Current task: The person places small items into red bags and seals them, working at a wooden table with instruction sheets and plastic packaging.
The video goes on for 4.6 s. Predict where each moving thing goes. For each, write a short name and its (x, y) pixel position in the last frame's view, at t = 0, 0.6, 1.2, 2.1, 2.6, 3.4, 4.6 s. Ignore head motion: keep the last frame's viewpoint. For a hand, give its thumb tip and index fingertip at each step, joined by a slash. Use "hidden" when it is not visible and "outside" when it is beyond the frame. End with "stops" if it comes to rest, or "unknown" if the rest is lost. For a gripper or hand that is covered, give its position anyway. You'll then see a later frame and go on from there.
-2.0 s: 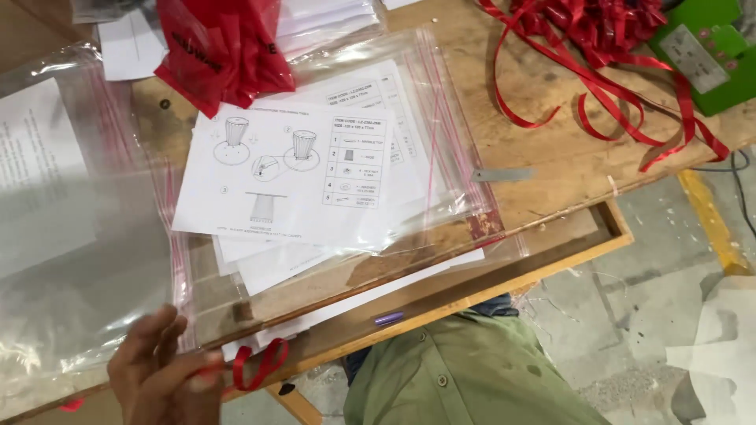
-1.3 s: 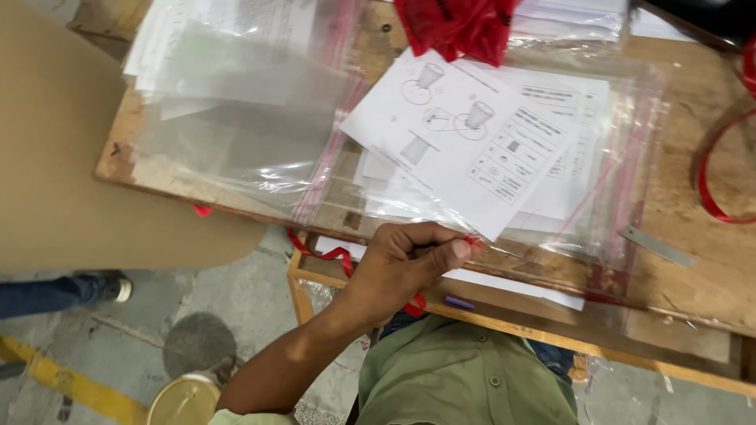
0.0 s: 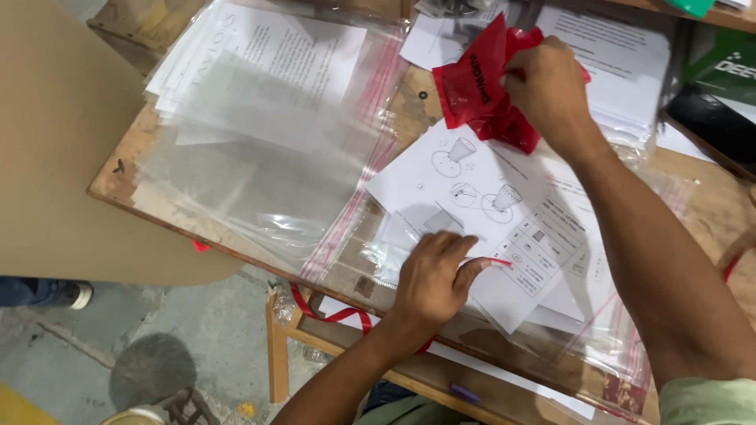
red HARDWARE plastic bag: (478, 80) (574, 196) (612, 207) (630, 199) (637, 222) (625, 206) (554, 194)
red ribbon strip: (360, 316) (431, 339) stops
left hand: (482, 261)/(473, 241) (557, 240)/(550, 186) (585, 215)/(580, 191) (594, 215)/(593, 213) (588, 226)/(608, 203) (580, 202)/(589, 181) (565, 248)/(569, 213)
right hand: (509, 83)/(507, 67) (660, 157)/(652, 145) (611, 224)/(591, 213) (598, 223)/(589, 216) (584, 231)/(578, 214) (602, 246)/(620, 184) (614, 232)/(616, 230)

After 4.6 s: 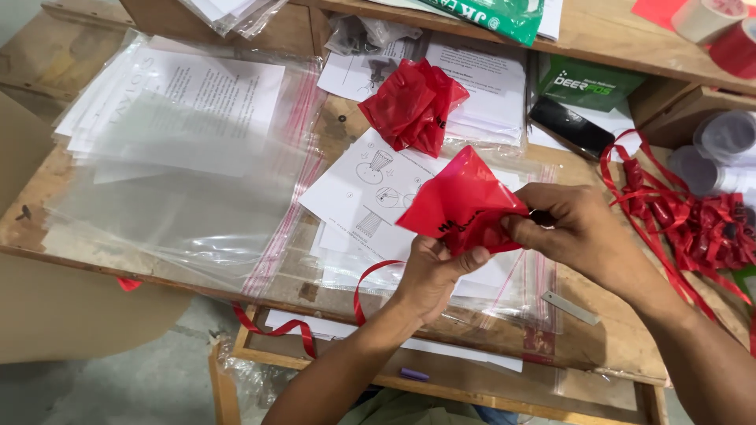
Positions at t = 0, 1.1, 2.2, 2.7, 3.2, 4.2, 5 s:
red HARDWARE plastic bag: (463, 207) (491, 250) (491, 231) (532, 259) (526, 243) (525, 221) (515, 229)
left hand: (480, 250)/(477, 220) (481, 265)/(479, 223) (466, 253)/(474, 225) (496, 271)/(497, 250) (495, 258)/(504, 242) (505, 239)/(491, 239) (497, 214)/(487, 234)
right hand: (514, 230)/(516, 229) (514, 249)/(502, 231) (520, 269)/(525, 237) (507, 282)/(502, 251) (512, 275)/(500, 260) (550, 242)/(527, 234) (557, 230)/(544, 223)

